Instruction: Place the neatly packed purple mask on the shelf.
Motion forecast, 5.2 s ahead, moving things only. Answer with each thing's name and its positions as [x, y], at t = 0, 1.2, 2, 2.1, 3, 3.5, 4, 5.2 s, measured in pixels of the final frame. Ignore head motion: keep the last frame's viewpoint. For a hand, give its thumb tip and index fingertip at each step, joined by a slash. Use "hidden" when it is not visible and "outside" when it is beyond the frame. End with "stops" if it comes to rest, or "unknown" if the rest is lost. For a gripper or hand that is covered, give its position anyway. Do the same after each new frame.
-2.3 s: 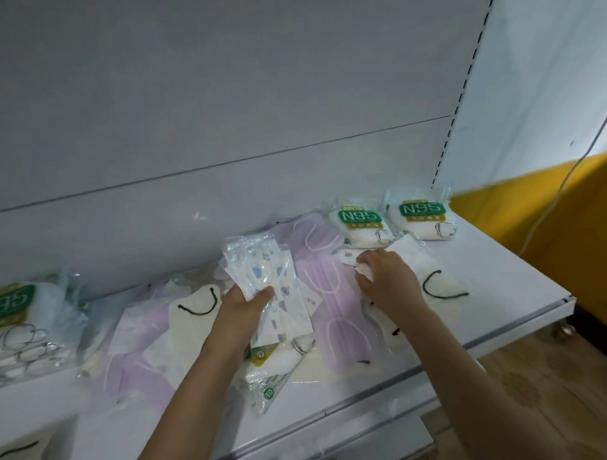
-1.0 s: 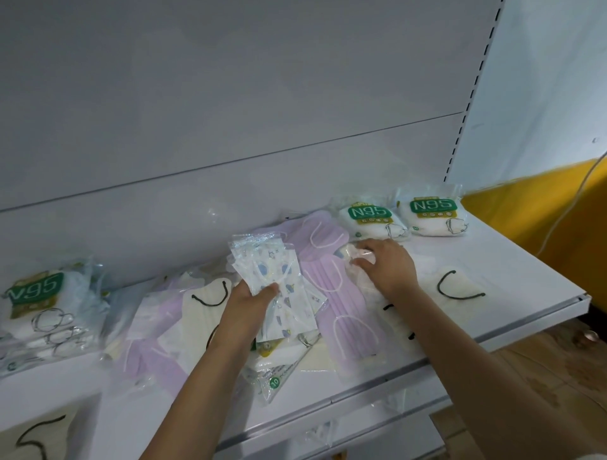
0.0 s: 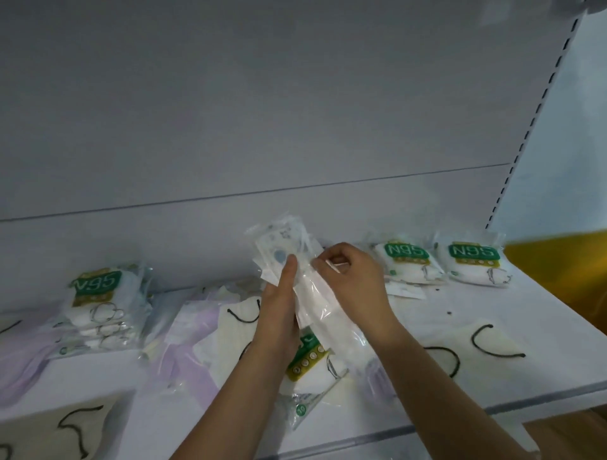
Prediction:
stack of white patterned masks: [286, 254] [308, 311] [283, 290] [290, 296] outside outside outside outside
left hand: [297, 253]/[301, 256] [307, 305]/[303, 301] [283, 293]/[282, 284] [289, 306]/[284, 295] outside outside outside [149, 277]/[154, 266]
right hand: [314, 259]/[320, 259] [394, 286]/[395, 282] [325, 286]/[327, 266] [306, 295]/[324, 252] outside outside outside [234, 314]/[254, 290]

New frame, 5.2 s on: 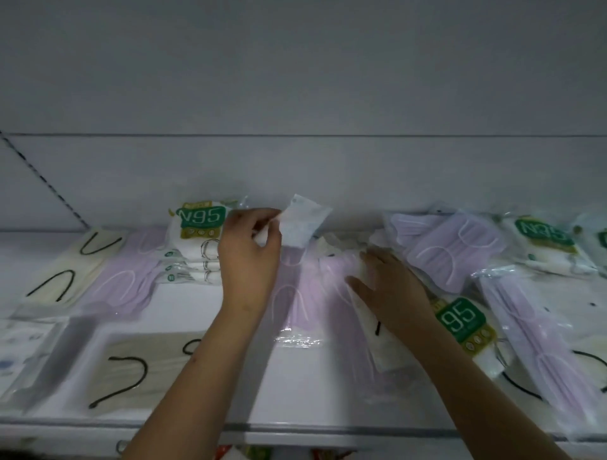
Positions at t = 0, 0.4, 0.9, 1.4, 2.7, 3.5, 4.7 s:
white patterned mask packet: [302, 220] [346, 278] [372, 292] [369, 291] [69, 262] hidden hidden
cream mask with black loops: hidden hidden [299, 270] [309, 266] [30, 278] hidden hidden
bundle of purple masks: [541, 346] [541, 346] [541, 346] [541, 346] hidden hidden outside
purple mask packet: [451, 247] [451, 247] [451, 247] [451, 247] [451, 247] [451, 247] [440, 238]
left hand: [271, 223]/[276, 212] [311, 324]/[307, 280] [285, 297]/[280, 277] [295, 291]/[295, 282] outside/[9, 229] [68, 272]/[68, 251] [508, 280]/[479, 248]
right hand: [346, 274]/[361, 250] [354, 274]/[358, 283] [389, 286]/[386, 291] [385, 285]/[380, 291] [78, 245]/[73, 243] [144, 235]/[154, 220] [542, 299]/[560, 297]

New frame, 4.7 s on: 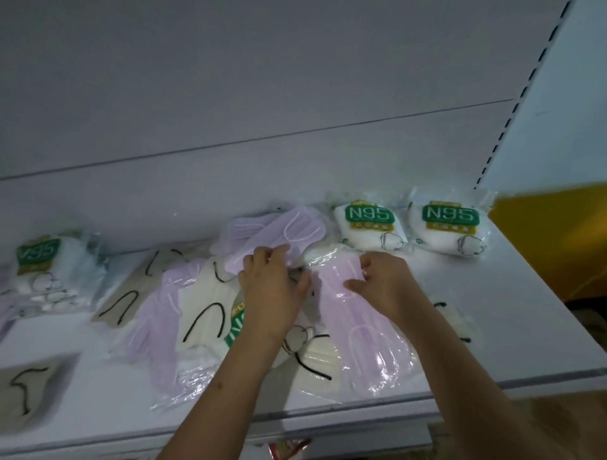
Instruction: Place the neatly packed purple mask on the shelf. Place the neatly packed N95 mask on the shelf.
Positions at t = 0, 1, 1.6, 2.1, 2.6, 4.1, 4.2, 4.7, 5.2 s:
bundle of purple masks: [360, 322] [334, 279] [321, 263] [284, 255] [235, 300] [233, 260] [235, 263] [175, 249] outside
purple mask packet: [275, 235] [289, 228] [294, 199] hidden hidden hidden hidden hidden hidden
purple mask packet: [161, 327] [161, 327] [161, 327] [161, 327] [177, 318] hidden hidden hidden hidden
left hand: [307, 269]/[285, 242] [264, 231]/[248, 209] [272, 234]/[249, 196] [243, 261]/[248, 282] [174, 287]/[170, 304] [255, 283]/[228, 240] [256, 286]/[239, 251] [187, 294]/[179, 272] outside
right hand: [344, 280]/[359, 276] [350, 243]/[349, 228] [335, 248]/[326, 246] [310, 222]/[312, 208] [244, 257]/[250, 252] [220, 255]/[239, 217] [227, 258]/[233, 237] [160, 239]/[165, 224] outside

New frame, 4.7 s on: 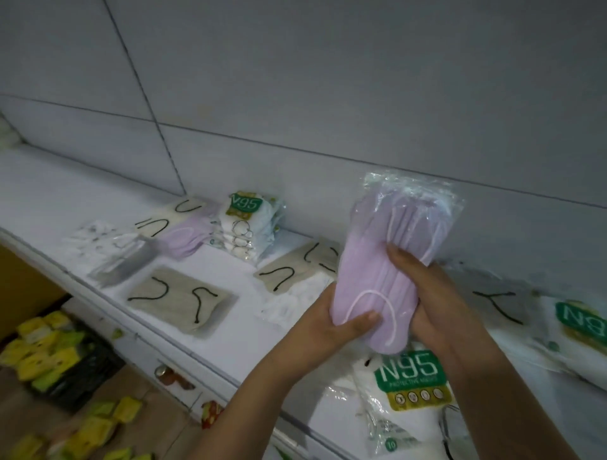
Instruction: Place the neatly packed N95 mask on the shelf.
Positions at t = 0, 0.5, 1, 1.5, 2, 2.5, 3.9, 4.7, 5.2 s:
bundle of purple masks: [391, 266] [206, 229] [171, 200] [191, 221] [183, 217] stops
beige masks with black loops: [294, 267] [294, 267] [294, 267] [294, 267] [294, 267] [303, 256] [191, 281] [180, 291] [180, 291]
left hand: [376, 312]/[368, 283] [178, 259]/[178, 253] [156, 205]/[158, 198] [176, 225]/[168, 221] [238, 265]/[262, 257] [280, 268]/[288, 268] [153, 244]/[137, 262] [181, 289]/[201, 269] [278, 260]/[283, 272]
right hand: [387, 250]/[381, 234] [204, 204]/[209, 200] [189, 170]/[200, 180] [223, 211]/[242, 201] [317, 270]/[337, 251] [348, 232]/[349, 235] [221, 269]/[224, 267] [246, 274]/[275, 252] [307, 275]/[310, 289]

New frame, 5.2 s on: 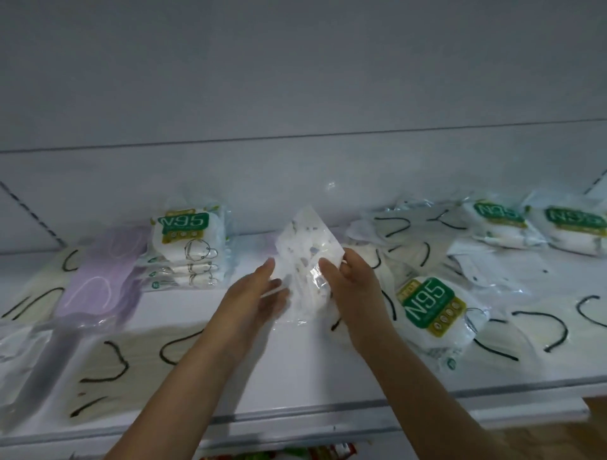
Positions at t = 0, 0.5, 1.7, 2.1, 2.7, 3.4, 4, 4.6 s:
small bunch of patterned masks: [311, 258] [354, 253] outside outside hidden hidden hidden hidden
bundle of cream masks with black loops: [377, 280] hidden hidden hidden hidden [366, 279] [411, 264] [474, 297]
left hand: [273, 264]/[281, 274] [302, 290]/[262, 285] outside outside [148, 302]/[155, 272] [361, 278]/[353, 287] [426, 275]/[438, 268] [505, 271]/[514, 285]
right hand: [319, 263]/[326, 276] [366, 257]/[368, 269] [13, 324]/[24, 311] outside [106, 151]/[143, 122] [385, 316]/[372, 282] [535, 319]/[577, 293] [507, 337]/[502, 282]

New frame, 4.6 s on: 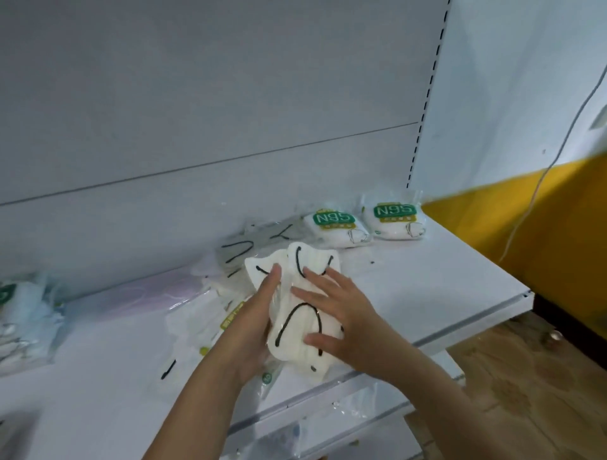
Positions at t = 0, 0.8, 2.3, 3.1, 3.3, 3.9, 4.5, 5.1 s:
bundle of cream masks with black loops: [299, 304] [252, 298] [253, 303] [244, 292] [218, 280] [186, 293] [11, 318] outside
beige mask with black loops: hidden hidden [355, 261] [270, 292] [248, 276] [314, 282] hidden hidden
left hand: [289, 276]/[308, 286] [245, 292]/[254, 288] [253, 303]/[254, 294] [258, 279]/[267, 275] [237, 279]/[238, 266] [174, 286]/[186, 278] [34, 372]/[45, 354] outside
right hand: [301, 337]/[292, 286] [400, 262]/[405, 251] [382, 252]/[384, 250] [317, 292]/[278, 302] [272, 264]/[270, 227] [320, 259]/[329, 244] outside outside

